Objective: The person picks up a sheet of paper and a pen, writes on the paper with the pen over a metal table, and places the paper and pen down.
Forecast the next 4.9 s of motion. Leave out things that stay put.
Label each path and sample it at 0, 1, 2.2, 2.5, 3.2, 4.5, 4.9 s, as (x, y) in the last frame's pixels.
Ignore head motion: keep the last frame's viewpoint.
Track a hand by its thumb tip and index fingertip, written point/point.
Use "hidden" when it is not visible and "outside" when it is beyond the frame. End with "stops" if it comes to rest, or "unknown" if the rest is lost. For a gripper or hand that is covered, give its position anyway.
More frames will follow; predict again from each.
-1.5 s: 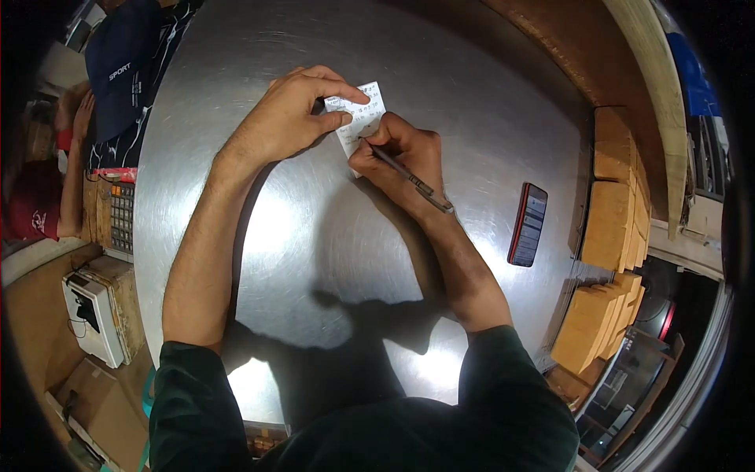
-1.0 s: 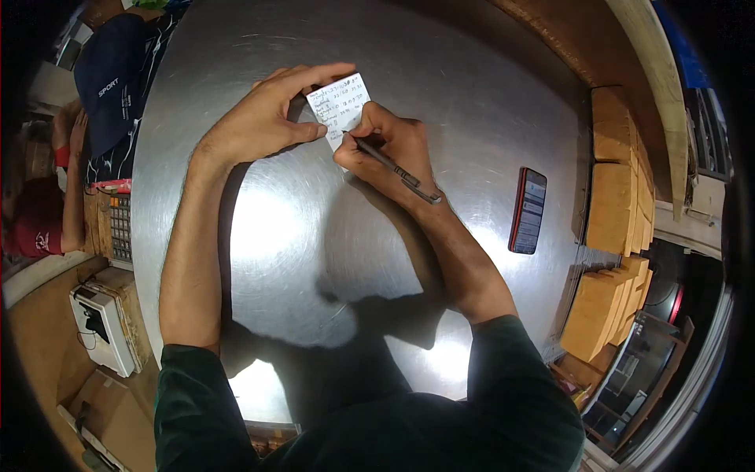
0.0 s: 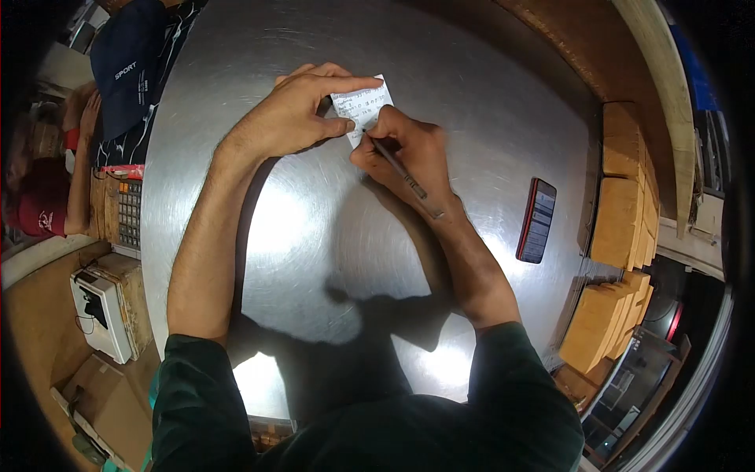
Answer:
gray ballpoint pen: (403, 175) (457, 136) (417, 161) (428, 164) (421, 156) (464, 137) (454, 143)
right hand: (363, 148)/(379, 149) (419, 101)/(434, 102) (364, 142)/(382, 145) (374, 141)/(388, 140) (371, 142)/(386, 143) (438, 99)/(438, 88) (417, 111)/(421, 103)

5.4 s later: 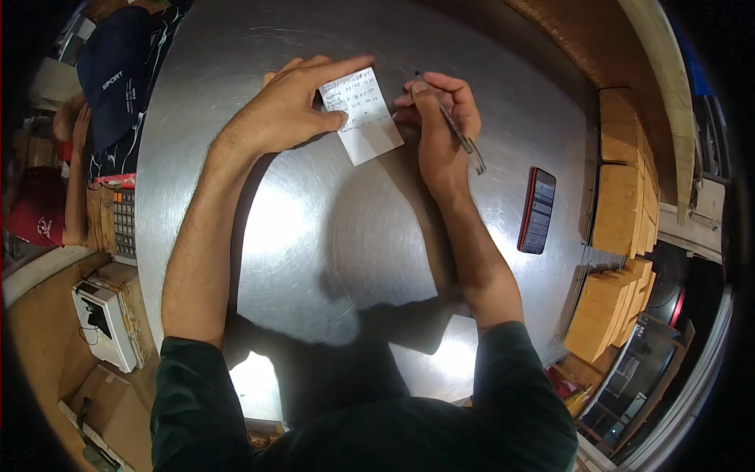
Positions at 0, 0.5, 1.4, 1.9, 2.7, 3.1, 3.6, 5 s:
gray ballpoint pen: (453, 124) (434, 132) (427, 134) (428, 134) (444, 125) (446, 123) (431, 150) (416, 153)
left hand: (333, 121)/(365, 70) (332, 118)/(363, 89) (337, 115)/(359, 73) (339, 119)/(357, 75) (342, 119)/(362, 74) (337, 118)/(358, 71) (342, 113)/(369, 77) (335, 121)/(364, 87)
right hand: (419, 90)/(426, 87) (395, 107)/(400, 99) (391, 112)/(395, 106) (391, 113)/(395, 107) (410, 96)/(415, 87) (419, 90)/(422, 84) (388, 113)/(399, 105) (367, 137)/(376, 138)

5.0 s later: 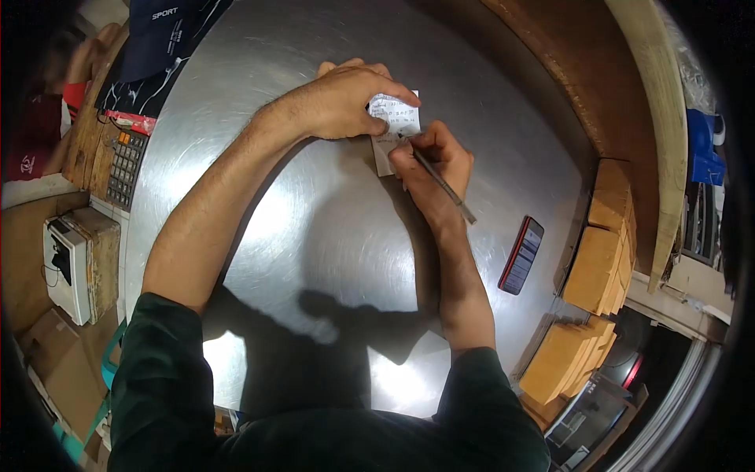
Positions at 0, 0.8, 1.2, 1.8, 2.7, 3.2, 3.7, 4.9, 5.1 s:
gray ballpoint pen: (439, 179) (438, 177) (479, 172) (456, 182) (446, 182) (440, 180) (438, 179) (466, 192) (467, 168)
right hand: (399, 153)/(408, 156) (399, 156)/(409, 154) (459, 133)/(472, 126) (424, 143)/(436, 137) (417, 144)/(428, 148) (397, 150)/(409, 154) (394, 151)/(406, 157) (443, 142)/(461, 146) (450, 136)/(467, 142)

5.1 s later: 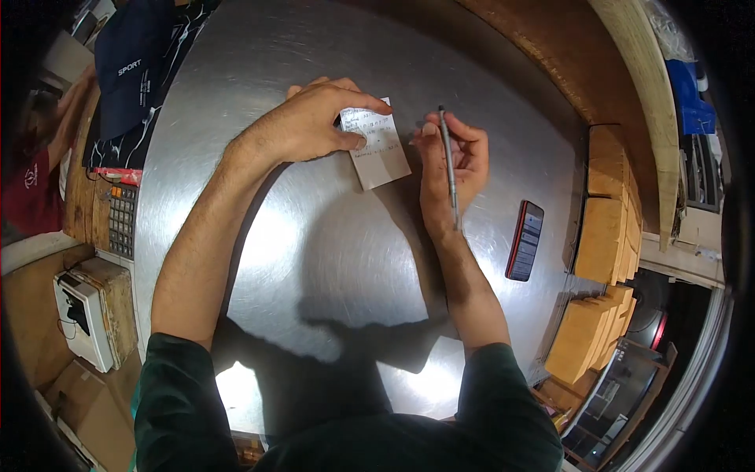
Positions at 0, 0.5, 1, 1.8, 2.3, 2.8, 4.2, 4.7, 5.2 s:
gray ballpoint pen: (449, 166) (419, 184) (422, 185) (420, 184) (448, 171) (445, 176) (429, 179) stops
right hand: (426, 137)/(444, 140) (372, 163)/(389, 170) (370, 164)/(390, 168) (374, 166)/(391, 171) (411, 136)/(416, 135) (406, 142)/(413, 139) (391, 159)/(400, 162) (386, 158)/(398, 166) (384, 158)/(397, 164)

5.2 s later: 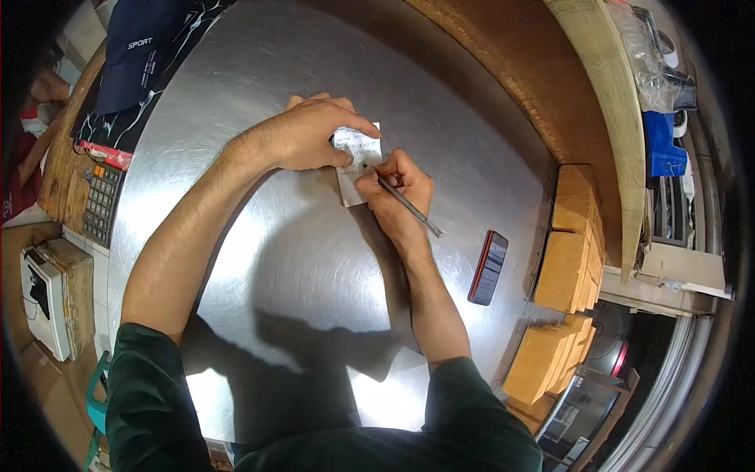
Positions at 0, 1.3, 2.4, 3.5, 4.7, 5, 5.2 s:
gray ballpoint pen: (406, 202) (406, 201) (450, 188) (408, 195) (533, 357) (458, 203) (417, 196)
right hand: (367, 179)/(378, 186) (367, 178)/(376, 181) (425, 160)/(442, 152) (386, 166)/(393, 174) (572, 380)/(574, 367) (447, 157)/(426, 145) (389, 166)/(393, 155)

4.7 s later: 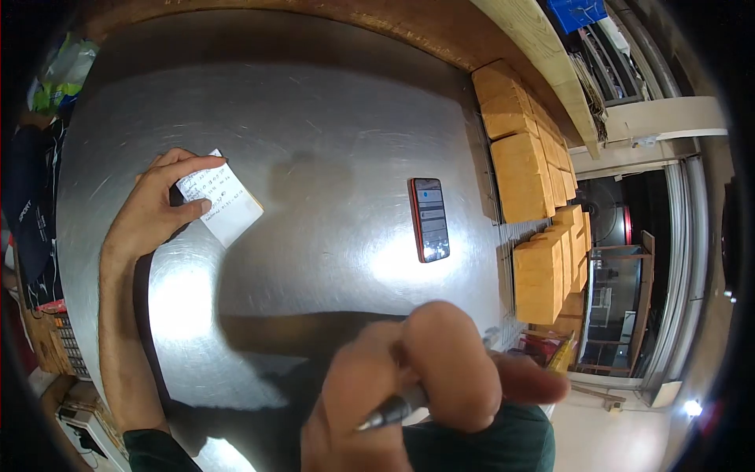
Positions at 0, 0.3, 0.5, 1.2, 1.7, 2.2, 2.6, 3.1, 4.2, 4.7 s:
gray ballpoint pen: (431, 387) (307, 194) (287, 200) (278, 212) (279, 214) (281, 207) (282, 206) (283, 206) (304, 205) (286, 207)
left hand: (196, 210)/(218, 168) (202, 208)/(217, 166) (203, 209)/(218, 165) (202, 209)/(222, 165) (209, 205)/(221, 165) (209, 204)/(222, 166) (208, 205)/(221, 167) (209, 203)/(222, 166) (210, 207)/(222, 171) (215, 216)/(222, 179)
right hand: (533, 376)/(480, 419) (263, 155)/(243, 155) (243, 188)/(241, 175) (236, 211)/(246, 199) (231, 213)/(245, 205) (235, 207)/(250, 205) (237, 206)/(251, 205) (236, 204)/(249, 204) (249, 190)/(263, 190) (240, 203)/(256, 202)

